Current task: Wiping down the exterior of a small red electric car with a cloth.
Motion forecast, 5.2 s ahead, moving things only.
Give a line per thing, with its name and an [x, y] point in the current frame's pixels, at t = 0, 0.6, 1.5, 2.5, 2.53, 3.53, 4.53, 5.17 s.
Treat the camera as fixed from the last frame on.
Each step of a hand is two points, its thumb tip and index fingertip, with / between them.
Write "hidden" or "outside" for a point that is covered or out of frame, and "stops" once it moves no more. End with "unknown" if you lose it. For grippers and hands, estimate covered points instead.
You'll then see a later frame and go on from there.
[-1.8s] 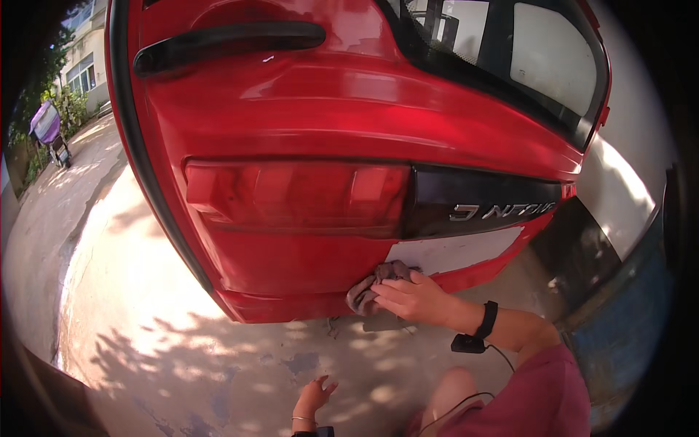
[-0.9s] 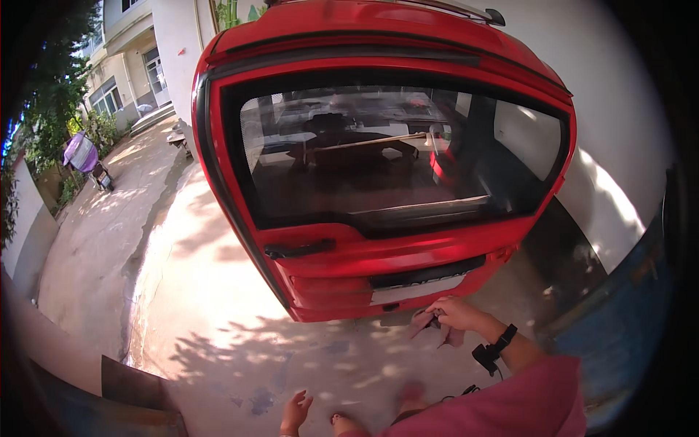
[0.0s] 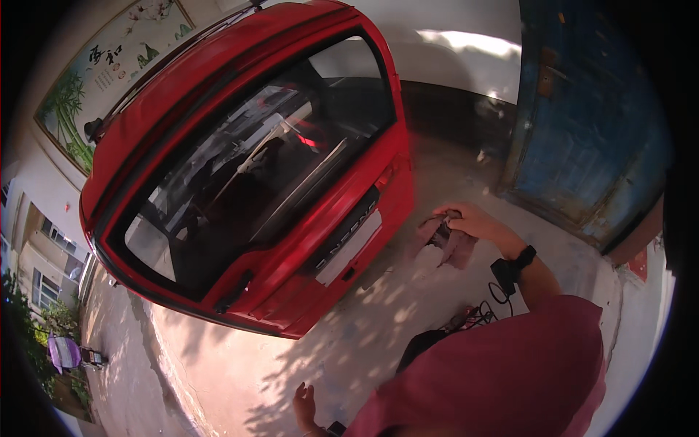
gray-brown cleaning cloth: [444, 239] [508, 154] [445, 75] [309, 3] [309, 4] [260, 24] [223, 23] [236, 11]
left hand: [311, 387]/[301, 383] [390, 185]/[377, 177] [379, 55]/[370, 40] [374, 62]/[371, 50] [376, 61]/[373, 51] [321, 21]/[318, 6] [270, 17]/[270, 9] [269, 22]/[270, 11]
right hand: [451, 227]/[436, 217] [511, 146]/[503, 146] [442, 72]/[438, 72] [309, 1]/outside [308, 0]/outside [261, 16]/[255, 18] [224, 15]/[218, 18] [240, 0]/outside

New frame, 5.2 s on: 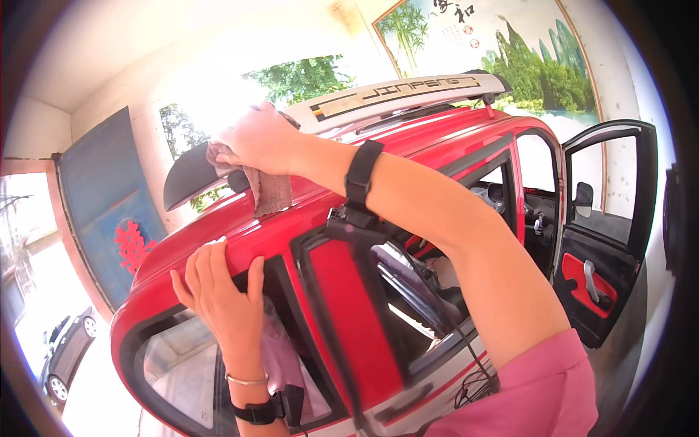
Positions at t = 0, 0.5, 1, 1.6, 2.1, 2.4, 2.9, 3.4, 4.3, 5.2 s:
gray-brown cleaning cloth: [253, 169] [371, 122] [410, 106] [274, 157] [280, 242] [310, 238] [406, 72] [363, 108] [227, 160] [306, 125]
right hand: [222, 159]/[227, 146] [357, 104]/[347, 91] [400, 84]/[400, 75] [254, 153]/[244, 142] [258, 226]/[248, 210] [284, 236]/[270, 219] [409, 53]/[413, 42] [364, 110]/[366, 83] [237, 173]/[211, 155] [318, 148]/[289, 123]

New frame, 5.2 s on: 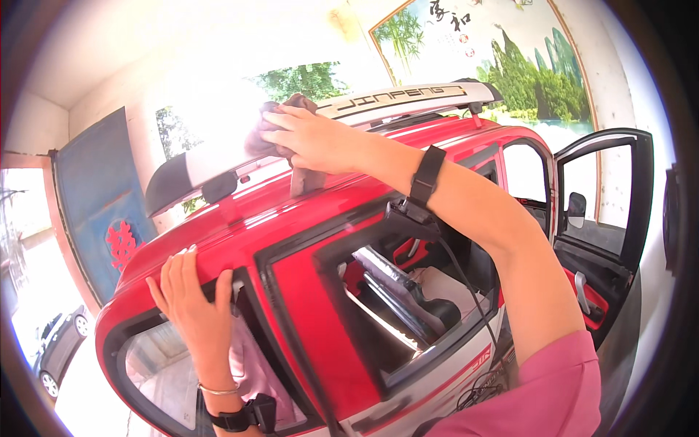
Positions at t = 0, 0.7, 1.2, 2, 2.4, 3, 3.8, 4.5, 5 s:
gray-brown cleaning cloth: [284, 137] [443, 102] [432, 102] [401, 107] [456, 101] [459, 92] [488, 101] hidden hidden
left hand: [222, 275]/[190, 251] [337, 223]/[312, 185] [339, 212]/[312, 188] [321, 214]/[297, 188] [410, 179]/[393, 154] [427, 164]/[413, 150] [427, 163]/[415, 151] [418, 151]/[391, 141] [413, 150]/[384, 139]
right hand: [295, 160]/[267, 134] [446, 107]/[433, 84] [431, 110]/[420, 86] [404, 125]/[387, 103] [462, 109]/[447, 88] [464, 106]/[454, 90] [491, 101]/[485, 85] unknown

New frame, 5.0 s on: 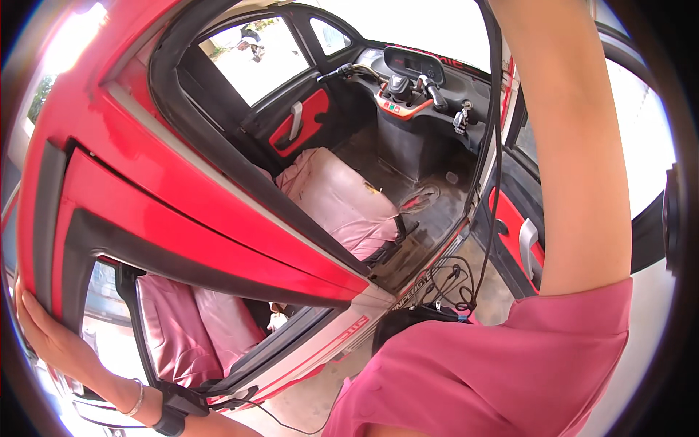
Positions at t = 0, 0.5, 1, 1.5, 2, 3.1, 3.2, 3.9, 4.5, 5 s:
gray-brown cleaning cloth: hidden hidden outside outside [90, 43] outside outside outside [487, 9] [480, 2]
left hand: [25, 296]/[16, 276] [26, 281]/[18, 266] [41, 275]/[29, 268] [46, 272]/[31, 271] [45, 275]/[31, 268] [44, 275]/[31, 267] [42, 275]/[30, 268] [38, 290]/[26, 276] [35, 284]/[26, 271] [38, 269]/[27, 265]

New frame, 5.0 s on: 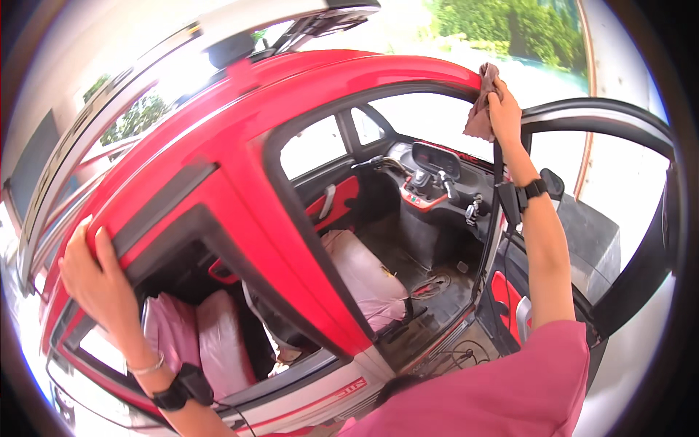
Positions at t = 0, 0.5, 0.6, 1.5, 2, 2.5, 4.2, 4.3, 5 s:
gray-brown cleaning cloth: [483, 103] [345, 94] [283, 126] [71, 300] [81, 288] [163, 199] [275, 267] [281, 267] [321, 301]
left hand: [98, 230]/[83, 222] [139, 326]/[107, 299] [187, 385]/[171, 366] outside outside outside outside outside outside
right hand: [491, 92]/[494, 76] [352, 81]/[331, 55] [284, 108]/[261, 84] [60, 323]/[50, 307] [81, 311]/[60, 299] [166, 202]/[138, 178] [284, 267]/[247, 264] [288, 273]/[253, 273] [344, 315]/[316, 325]

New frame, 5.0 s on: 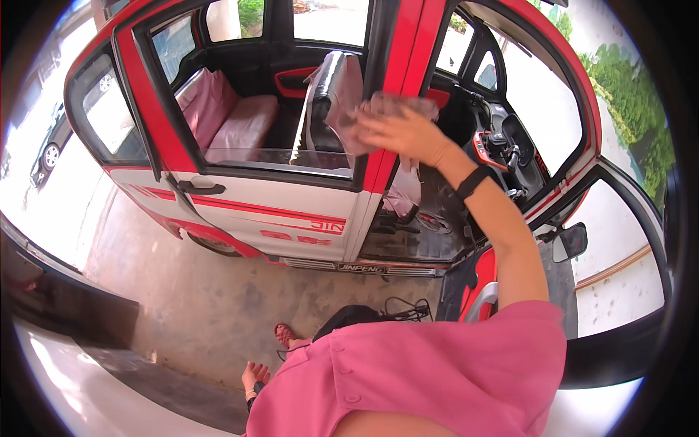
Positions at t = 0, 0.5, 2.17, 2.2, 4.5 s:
gray-brown cleaning cloth: [384, 122] [416, 67] [347, 173] [345, 171] [301, 155]
left hand: [246, 361]/[251, 362] [247, 354]/[253, 356] [245, 372]/[252, 374] [245, 372]/[251, 373] [154, 177]/[155, 166]
right hand: [389, 147]/[366, 136] [418, 31]/[401, 4] [345, 188]/[327, 175] [343, 188]/[324, 174] [298, 135]/[299, 131]

